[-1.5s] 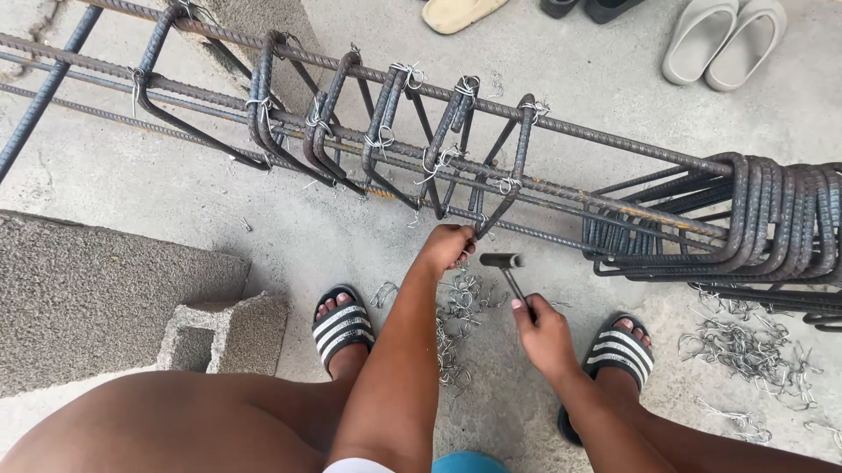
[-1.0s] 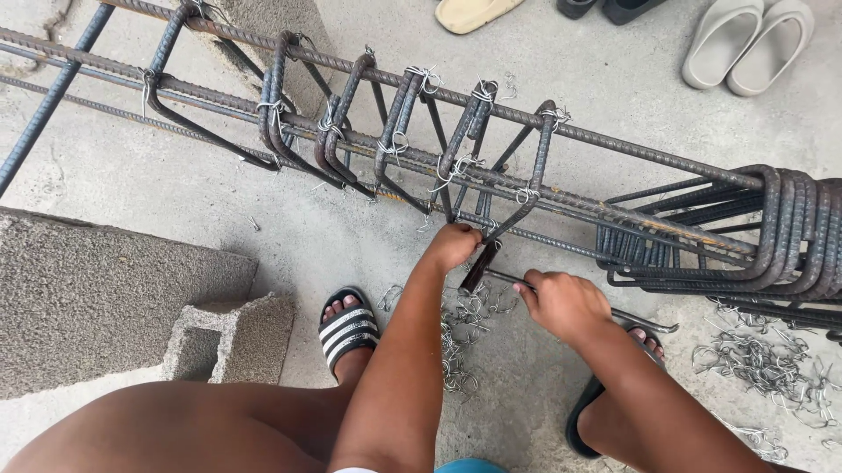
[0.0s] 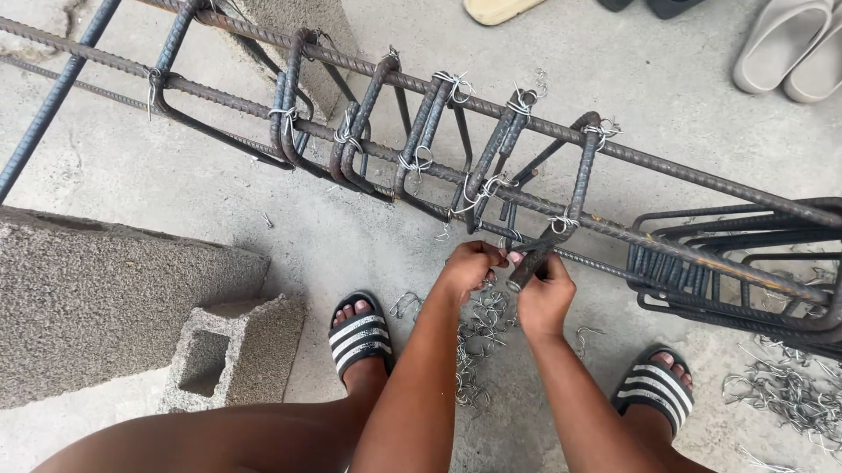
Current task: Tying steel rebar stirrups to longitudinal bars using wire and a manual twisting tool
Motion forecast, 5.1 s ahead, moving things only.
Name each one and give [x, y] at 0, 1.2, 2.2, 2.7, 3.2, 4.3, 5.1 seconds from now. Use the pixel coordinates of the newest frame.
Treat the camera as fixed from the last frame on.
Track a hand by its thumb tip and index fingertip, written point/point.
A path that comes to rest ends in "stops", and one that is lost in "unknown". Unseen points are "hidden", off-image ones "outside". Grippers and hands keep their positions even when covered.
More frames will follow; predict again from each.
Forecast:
T-handled steel wire twisting hook: [539, 261] [539, 262] [526, 275] [551, 290] [591, 380] [595, 337] [587, 341]
left hand: [504, 255]/[501, 258] [505, 257]/[505, 262] [501, 255]/[503, 262] [502, 253]/[512, 258] [498, 246]/[513, 250] [501, 247]/[516, 259] [533, 260]/[504, 257]
right hand: [508, 258]/[521, 263] [514, 261]/[529, 256] [520, 272]/[521, 277] [541, 281]/[543, 280] [615, 352]/[580, 373] [652, 426]/[619, 353] [651, 428]/[612, 351]

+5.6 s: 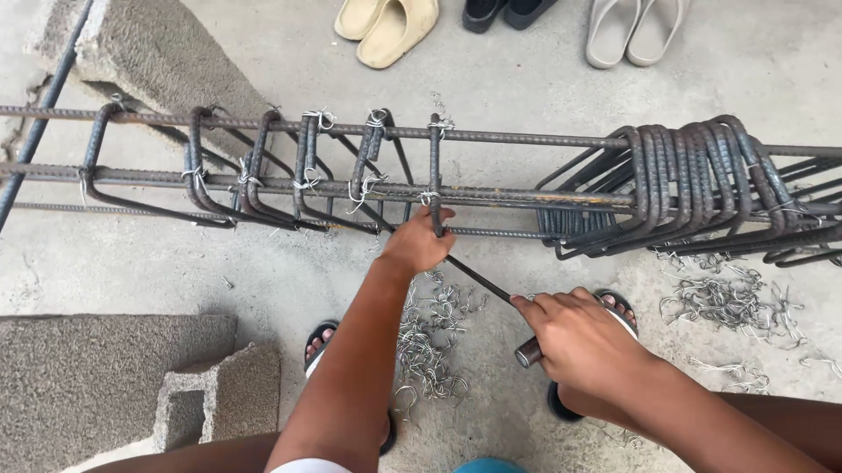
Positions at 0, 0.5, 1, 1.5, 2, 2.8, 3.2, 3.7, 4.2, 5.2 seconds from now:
T-handled steel wire twisting hook: [503, 294] [495, 293] [502, 293] [508, 293] [493, 308] [486, 318] [472, 301] [486, 307] [509, 289] [507, 280]
left hand: [445, 234]/[447, 214] [438, 241]/[432, 258] [445, 239]/[442, 232] [448, 238]/[439, 234] [445, 237]/[439, 239] [446, 233]/[435, 237] stops
right hand: [557, 343]/[523, 295] [545, 352]/[521, 306] [553, 351]/[529, 307] [562, 353]/[534, 307] [519, 364]/[509, 310] [506, 386]/[507, 328] [480, 366]/[486, 315] [512, 317]/[500, 316] [564, 302]/[552, 304] [545, 319]/[548, 293]

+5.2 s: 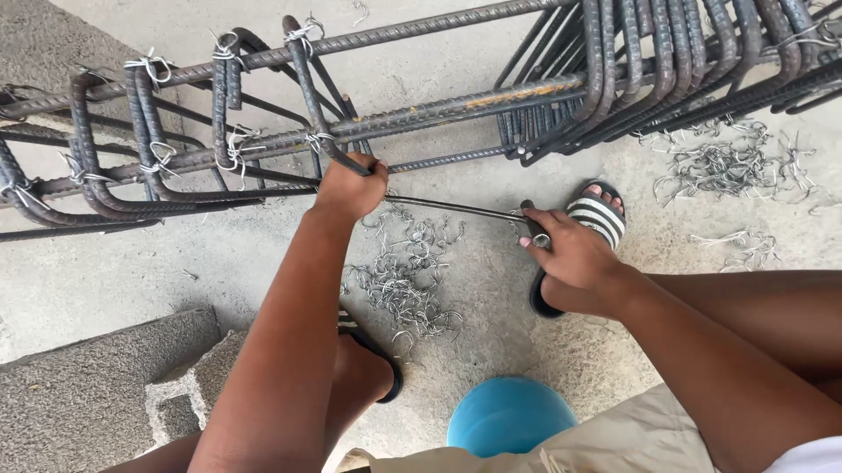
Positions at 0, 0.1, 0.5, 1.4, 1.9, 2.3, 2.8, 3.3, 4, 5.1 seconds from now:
T-handled steel wire twisting hook: [476, 212] [476, 213] [477, 215] [443, 272] [414, 279] [376, 275] [281, 223] [261, 235] [268, 252] [316, 292]
left hand: [382, 167]/[384, 179] [383, 164]/[383, 179] [376, 166]/[383, 177] [378, 167]/[382, 180] [383, 178]/[380, 171] [327, 226]/[339, 218] [176, 335]/[164, 275] [190, 248]/[203, 254] [169, 257]/[240, 268] [244, 319]/[291, 322]
right hand: [526, 245]/[526, 215] [531, 250]/[527, 218] [541, 274]/[524, 246] [483, 293]/[480, 294] [459, 285]/[449, 310] [423, 277]/[400, 299] [229, 219]/[242, 227] [164, 232]/[204, 268] [200, 372]/[303, 323] [345, 291]/[335, 280]

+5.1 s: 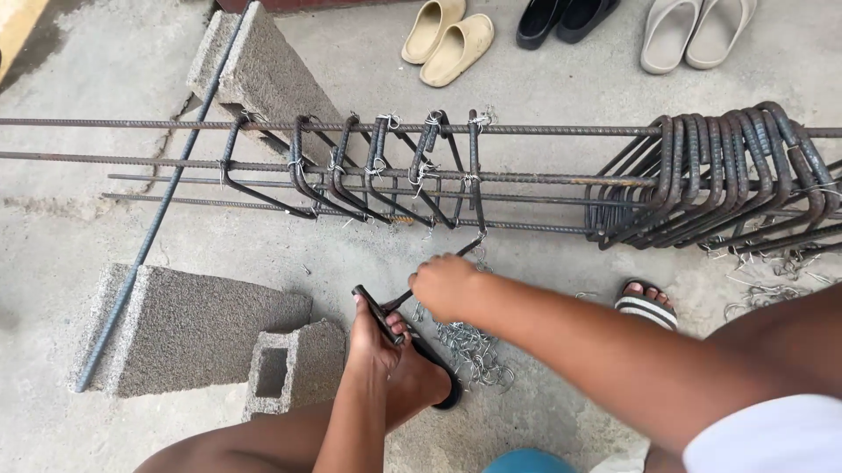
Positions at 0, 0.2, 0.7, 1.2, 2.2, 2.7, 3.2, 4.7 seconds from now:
T-handled steel wire twisting hook: [412, 292] [415, 290] [420, 284] [435, 297] [466, 284] [435, 282] [410, 281] [441, 314]
left hand: [352, 297]/[384, 310] [350, 301]/[385, 311] [364, 348]/[389, 302] [424, 359]/[408, 323] [469, 332]/[460, 338] [457, 305]/[461, 289] [451, 325]/[468, 283] [430, 381]/[422, 374]
right hand: [435, 295]/[430, 286] [415, 315]/[411, 300] [398, 304]/[402, 304] [414, 321]/[418, 317] [453, 311]/[455, 308] unknown

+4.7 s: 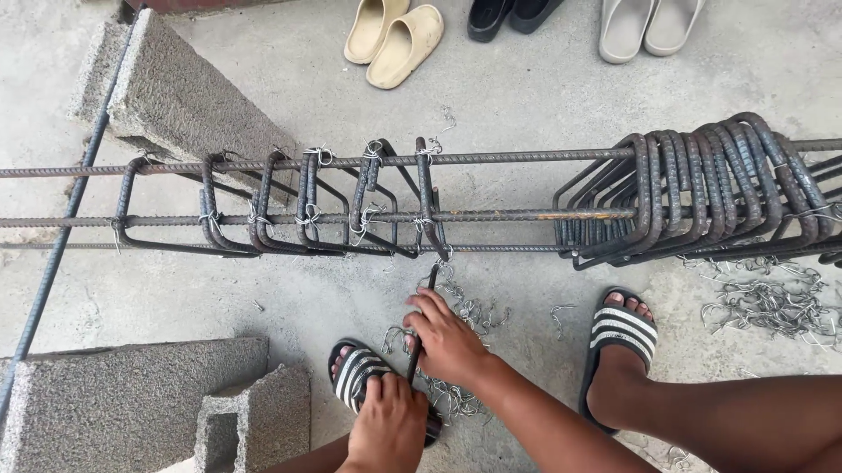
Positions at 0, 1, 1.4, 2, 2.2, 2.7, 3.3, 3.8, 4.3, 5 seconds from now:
T-handled steel wire twisting hook: [420, 338] [414, 360] [400, 349] [380, 330] [387, 335] [440, 347] [521, 316] [494, 315] [536, 320] [529, 329]
left hand: [414, 414]/[403, 406] [380, 398]/[415, 406] [371, 388]/[366, 391] [352, 383]/[339, 361] [361, 382]/[359, 344] [441, 417]/[428, 387] [349, 315]/[350, 313] [423, 326]/[411, 318] [452, 240]/[447, 136] [439, 244]/[479, 137]
right hand: [413, 337]/[412, 328] [420, 283]/[424, 307] [421, 278]/[422, 304] [419, 273]/[411, 290] [435, 289]/[417, 304] [433, 325]/[426, 329] [512, 313]/[504, 322] [493, 323]/[495, 311] [526, 321]/[527, 328] [516, 336]/[524, 348]

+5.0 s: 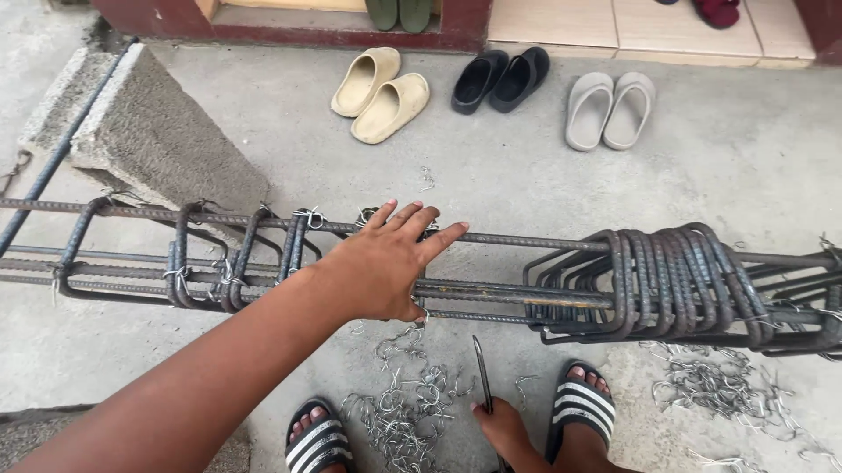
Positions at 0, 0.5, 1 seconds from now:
T-handled steel wire twisting hook: [488, 401] [508, 413] [519, 400]
left hand: [414, 326]/[463, 224] [421, 324]/[458, 229] [424, 311]/[457, 222]
right hand: [475, 408]/[482, 421] [502, 415]/[503, 429] [506, 408]/[504, 404]

